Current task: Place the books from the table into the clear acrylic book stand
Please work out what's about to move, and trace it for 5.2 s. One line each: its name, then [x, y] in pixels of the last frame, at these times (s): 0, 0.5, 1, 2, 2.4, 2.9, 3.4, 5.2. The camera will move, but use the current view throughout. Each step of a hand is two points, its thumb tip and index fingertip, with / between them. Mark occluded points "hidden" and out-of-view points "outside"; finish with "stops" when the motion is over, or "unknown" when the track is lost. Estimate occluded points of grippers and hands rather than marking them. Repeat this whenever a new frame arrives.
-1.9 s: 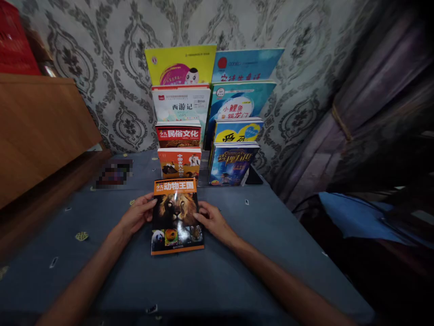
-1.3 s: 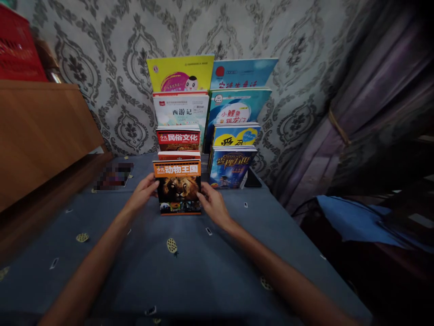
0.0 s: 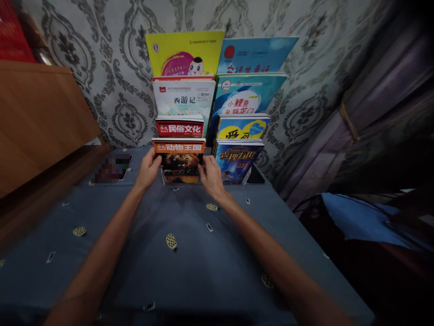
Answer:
left hand: [162, 156]/[165, 149] [162, 160]/[162, 153] [162, 162]/[164, 161] stops
right hand: [201, 165]/[195, 160] [200, 168]/[197, 162] [201, 169]/[196, 160] [202, 169]/[197, 160] [201, 169]/[197, 159] [201, 169]/[197, 159] [201, 169]/[198, 159] [200, 207]/[192, 200]

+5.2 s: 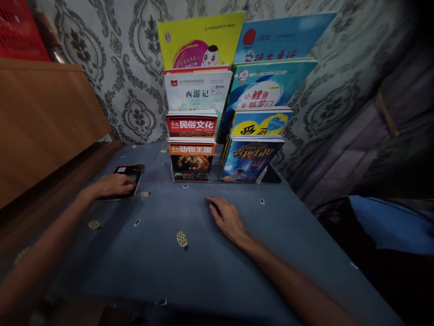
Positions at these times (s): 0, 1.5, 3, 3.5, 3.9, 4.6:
red and black book with Great Wall cover: hidden [177, 218] [205, 230] [209, 229] [211, 229] [212, 223]
right hand: [212, 206]/[203, 198] [210, 207]/[202, 200] [223, 202]/[214, 193] [224, 199]/[215, 191] [222, 203]/[214, 194] [220, 206]/[212, 196]

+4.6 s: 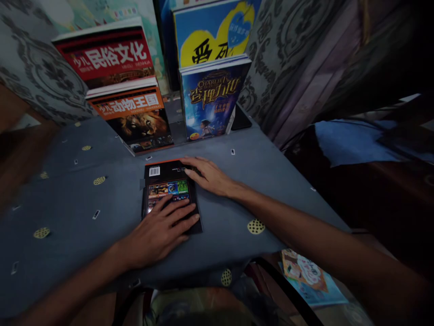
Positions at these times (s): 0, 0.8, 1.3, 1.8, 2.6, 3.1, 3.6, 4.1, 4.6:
red and black book with Great Wall cover: [171, 194] [171, 184] [171, 185] [172, 184] [166, 200] [164, 235] [141, 252] [147, 182] [165, 194]
left hand: [186, 234]/[200, 218] [148, 178]/[153, 167] [147, 218]/[164, 205] [169, 232]/[186, 220] [193, 253]/[205, 232] [157, 277]/[169, 253] [99, 284]/[100, 234] [94, 160]/[92, 144] [147, 163]/[148, 158]
right hand: [185, 171]/[177, 162] [186, 178]/[175, 166] [186, 178]/[175, 167] [186, 178]/[175, 168] [181, 191]/[171, 182] [183, 241]/[171, 221] [193, 255]/[173, 223] [180, 185]/[182, 192] [176, 191]/[190, 194]

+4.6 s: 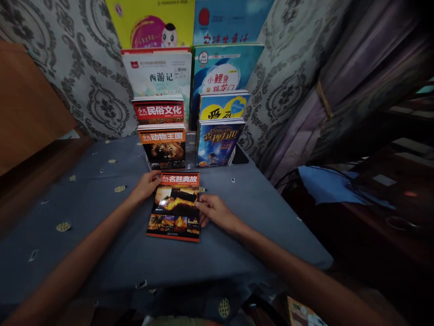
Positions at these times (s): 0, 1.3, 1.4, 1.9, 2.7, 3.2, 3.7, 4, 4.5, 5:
red and black book with Great Wall cover: [176, 206] [173, 207] [170, 208] [165, 211] [164, 207] [164, 208] [165, 208] [162, 205] [169, 205] [169, 204]
left hand: [164, 179]/[164, 175] [163, 185]/[168, 179] [163, 185]/[169, 178] [171, 186]/[178, 182] [191, 200]/[187, 202] [190, 199]/[185, 201] [183, 199]/[183, 195] [182, 197]/[181, 188] [183, 195]/[184, 190] [181, 238]/[188, 226]
right hand: [188, 202]/[197, 208] [188, 191]/[185, 182] [190, 192]/[186, 185] [196, 186]/[190, 186] [203, 178]/[195, 175] [206, 176]/[197, 173] [198, 186]/[192, 186] [196, 185]/[189, 185] [191, 181]/[186, 183] [191, 186]/[183, 182]

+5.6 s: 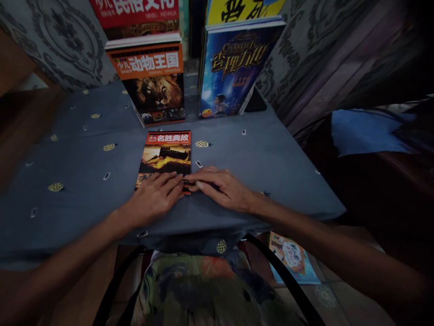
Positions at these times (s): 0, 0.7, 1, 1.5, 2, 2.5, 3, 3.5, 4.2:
red and black book with Great Wall cover: [166, 161] [165, 163] [163, 162] [161, 161] [165, 165] [166, 165] [167, 162] [161, 155] [154, 152]
left hand: [180, 193]/[185, 185] [171, 199]/[181, 188] [137, 204]/[149, 192] [134, 201]/[143, 193] [153, 164]/[151, 164] [150, 137]/[148, 132] [152, 134]/[155, 133] [139, 129]/[144, 129] [129, 116]/[147, 127]
right hand: [196, 183]/[180, 179] [194, 190]/[184, 192] [193, 191]/[184, 194] [149, 216]/[137, 209] [173, 168]/[167, 156] [178, 148]/[179, 135] [179, 143]/[181, 130] [173, 134]/[173, 146] [169, 135]/[165, 143]

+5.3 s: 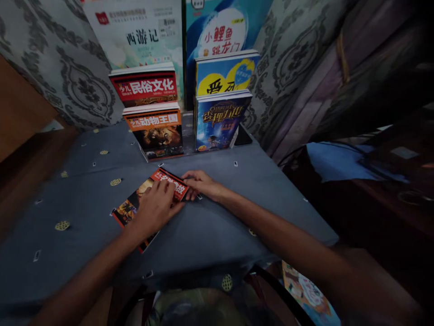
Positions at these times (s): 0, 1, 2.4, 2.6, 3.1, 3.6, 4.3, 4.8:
red and black book with Great Wall cover: [151, 206] [152, 207] [165, 196] [164, 186] [165, 165] [169, 173] [169, 167] [167, 170]
left hand: [181, 201]/[175, 192] [173, 192]/[169, 192] [145, 168]/[151, 170] [141, 160]/[149, 163] [141, 168]/[147, 161] [145, 179]/[151, 172] stops
right hand: [179, 182]/[181, 181] [182, 177]/[180, 182] [177, 177]/[178, 178] [180, 168]/[183, 170] [193, 167]/[186, 168] [193, 174]/[188, 178] [193, 170]/[186, 172] [191, 172]/[186, 174]

